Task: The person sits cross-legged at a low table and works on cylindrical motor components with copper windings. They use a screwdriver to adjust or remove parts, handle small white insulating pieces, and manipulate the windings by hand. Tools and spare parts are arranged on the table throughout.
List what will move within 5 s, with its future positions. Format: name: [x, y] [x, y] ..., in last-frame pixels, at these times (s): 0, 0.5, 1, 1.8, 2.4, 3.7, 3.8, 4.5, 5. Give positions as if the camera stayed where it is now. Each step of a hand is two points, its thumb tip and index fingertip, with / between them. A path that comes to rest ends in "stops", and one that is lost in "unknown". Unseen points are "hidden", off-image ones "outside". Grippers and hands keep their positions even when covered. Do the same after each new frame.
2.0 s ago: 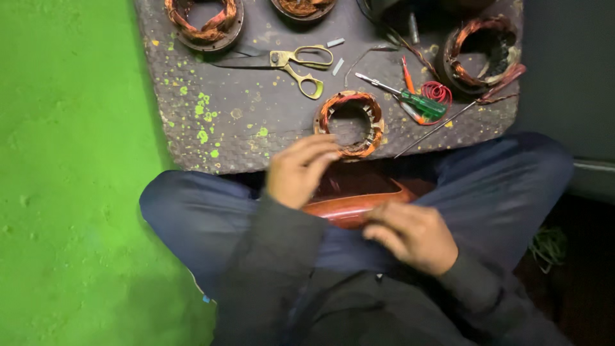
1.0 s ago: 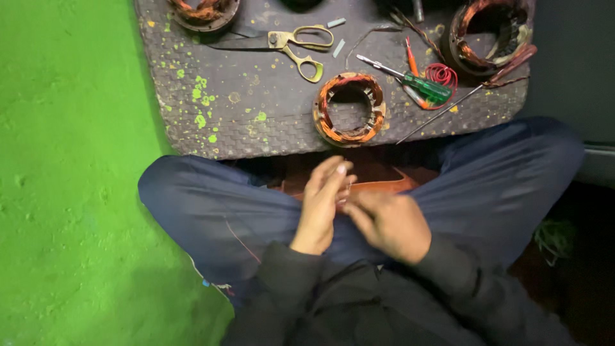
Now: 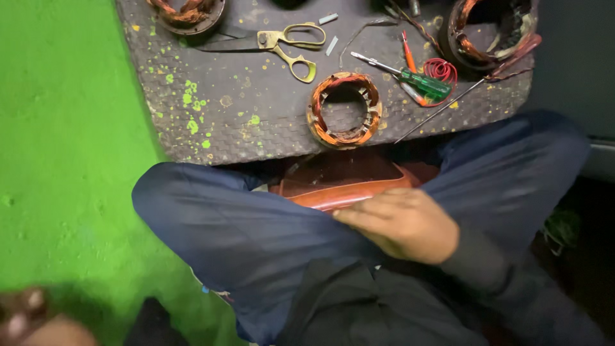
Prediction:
small stator ring with copper windings: [345, 111] [345, 111] [345, 111] [345, 111] [345, 111] [346, 104] [346, 107] [341, 108] [310, 103]
green-handled screwdriver: [402, 75] [402, 75] [402, 75] [402, 75] [402, 75] [402, 75] [402, 75] [402, 75] [367, 61]
right hand: [362, 231]/[345, 216] [399, 77]/[394, 68] [434, 30]/[427, 22] [318, 116]/[304, 69] [278, 208]/[244, 181] [377, 91]/[381, 76] [382, 89]/[381, 76] [412, 70]/[409, 62] [417, 71]/[413, 64]

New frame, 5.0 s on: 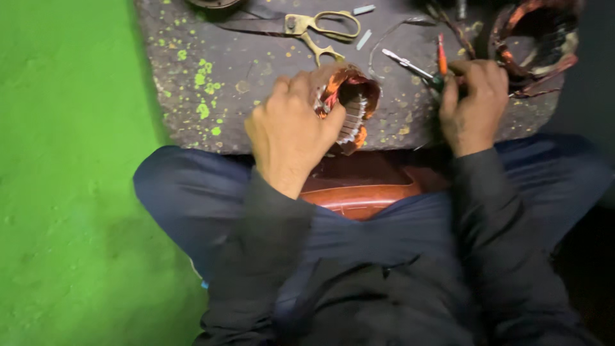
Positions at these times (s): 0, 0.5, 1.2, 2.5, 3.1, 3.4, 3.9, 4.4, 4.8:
small stator ring with copper windings: [343, 108] [324, 106] [325, 106] [332, 100] stops
green-handled screwdriver: [432, 80] [429, 80] [396, 158] [386, 143] [389, 145] [388, 146] stops
left hand: [336, 104]/[309, 87] [331, 102]/[303, 86] [321, 88]/[307, 71] [329, 77]/[304, 50] [327, 72]/[297, 43] [330, 76]/[304, 44] [333, 77]/[312, 48] stops
right hand: [455, 81]/[453, 73] [429, 87]/[436, 77] [379, 149]/[364, 119] [365, 139]/[352, 117] [370, 139]/[353, 118] [362, 135]/[351, 116] stops

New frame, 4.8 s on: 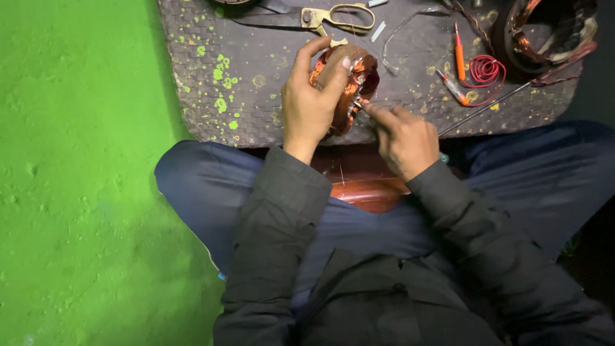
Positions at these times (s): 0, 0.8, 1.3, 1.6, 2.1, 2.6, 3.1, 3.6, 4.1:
small stator ring with copper windings: [344, 88] [341, 90] [348, 81] [345, 89] [351, 82] [355, 90] [377, 90] [362, 84] [360, 81]
green-handled screwdriver: [402, 131] [403, 125] [403, 121] [399, 124] [403, 119] [452, 144] [473, 128] [485, 132] hidden
left hand: [345, 63]/[325, 39] [340, 66]/[320, 42] [348, 65]/[325, 36] [343, 68]/[326, 41] [351, 72]/[331, 36] [350, 74]/[317, 38] [380, 112]/[358, 59] [354, 118]/[331, 64] [364, 124]/[327, 69]
right hand: [378, 125]/[364, 104] [376, 122]/[363, 106] [381, 127]/[360, 101] [376, 120]/[360, 101] [378, 126]/[363, 103] [426, 137]/[412, 113] [450, 114]/[448, 92] [457, 127]/[453, 99] [507, 132]/[507, 105]

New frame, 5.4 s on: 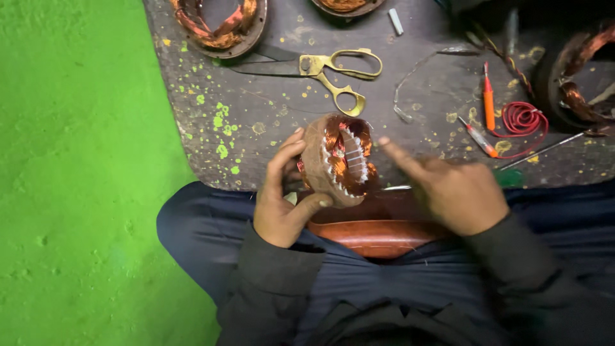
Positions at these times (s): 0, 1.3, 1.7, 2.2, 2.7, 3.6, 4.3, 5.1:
small stator ring with copper windings: [337, 160] [379, 163] [383, 165] [381, 137] [382, 148] [394, 147] [383, 151] [384, 143]
green-handled screwdriver: [452, 184] [574, 318] [440, 278] [417, 261] [416, 226] [414, 213] [406, 221] [409, 208]
left hand: [334, 203]/[301, 144] [397, 198]/[351, 152] [404, 203]/[365, 155] [399, 142]/[355, 103] [391, 145]/[365, 131] [389, 145]/[380, 125] [385, 148]/[373, 128] [385, 131]/[369, 112]
right hand: [416, 180]/[383, 142] [578, 324]/[559, 305] [423, 261]/[412, 230] [409, 243]/[403, 204] [411, 210]/[403, 170] [398, 195]/[394, 161] [392, 195]/[382, 161] [394, 191]/[387, 155]

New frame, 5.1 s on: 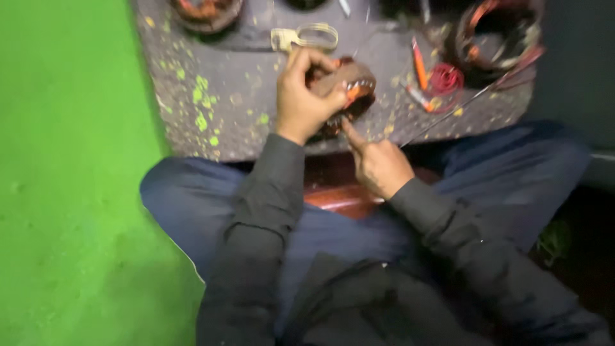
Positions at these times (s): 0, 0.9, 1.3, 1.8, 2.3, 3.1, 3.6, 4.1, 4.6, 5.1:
small stator ring with copper windings: [341, 94] [341, 94] [352, 94] [352, 93] [353, 93] [363, 99] [360, 91] stops
green-handled screwdriver: [369, 162] [384, 160] [396, 147] [393, 146] [390, 144] [474, 128] [413, 128] [407, 132] stops
left hand: [341, 84]/[327, 68] [346, 86]/[331, 67] [366, 75]/[348, 54] [367, 71]/[350, 54] [369, 75]/[353, 56] [372, 118]/[396, 77] [359, 84]/[361, 57] [379, 86]/[381, 68] [381, 87]/[381, 75] [381, 79]/[383, 59]
right hand: [355, 150]/[345, 119] [366, 149]/[361, 123] [377, 136]/[370, 109] [372, 135]/[365, 116] [369, 130]/[364, 119] [458, 118]/[452, 88] [399, 123]/[383, 100] [392, 123]/[380, 105] stops

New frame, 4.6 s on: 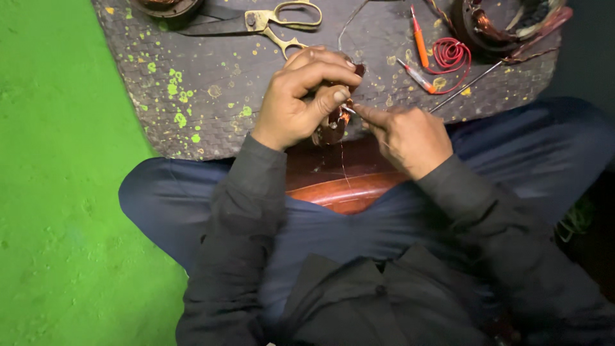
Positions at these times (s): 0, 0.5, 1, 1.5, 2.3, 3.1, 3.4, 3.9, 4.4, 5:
small stator ring with copper windings: [332, 99] [332, 100] [332, 102] [338, 94] [324, 106] [340, 128] [328, 130] [307, 142] [208, 79] [196, 72]
green-handled screwdriver: [392, 131] [392, 131] [395, 130] [432, 110] [408, 88] stops
left hand: [349, 95]/[350, 79] [350, 85]/[351, 60] [355, 95]/[358, 76] [361, 75]/[328, 13] [268, 99]/[274, 82] [270, 98]/[316, 89] [269, 99]/[303, 85] [205, 108]/[253, 53] outside [8, 161]/outside
right hand: [367, 126]/[356, 106] [373, 127]/[359, 105] [374, 128]/[359, 108] [411, 99]/[408, 80] [402, 86]/[398, 64] [384, 93]/[356, 102] [358, 128]/[342, 103] [328, 144]/[324, 109] [226, 88]/[234, 54] [215, 74]/[220, 41]

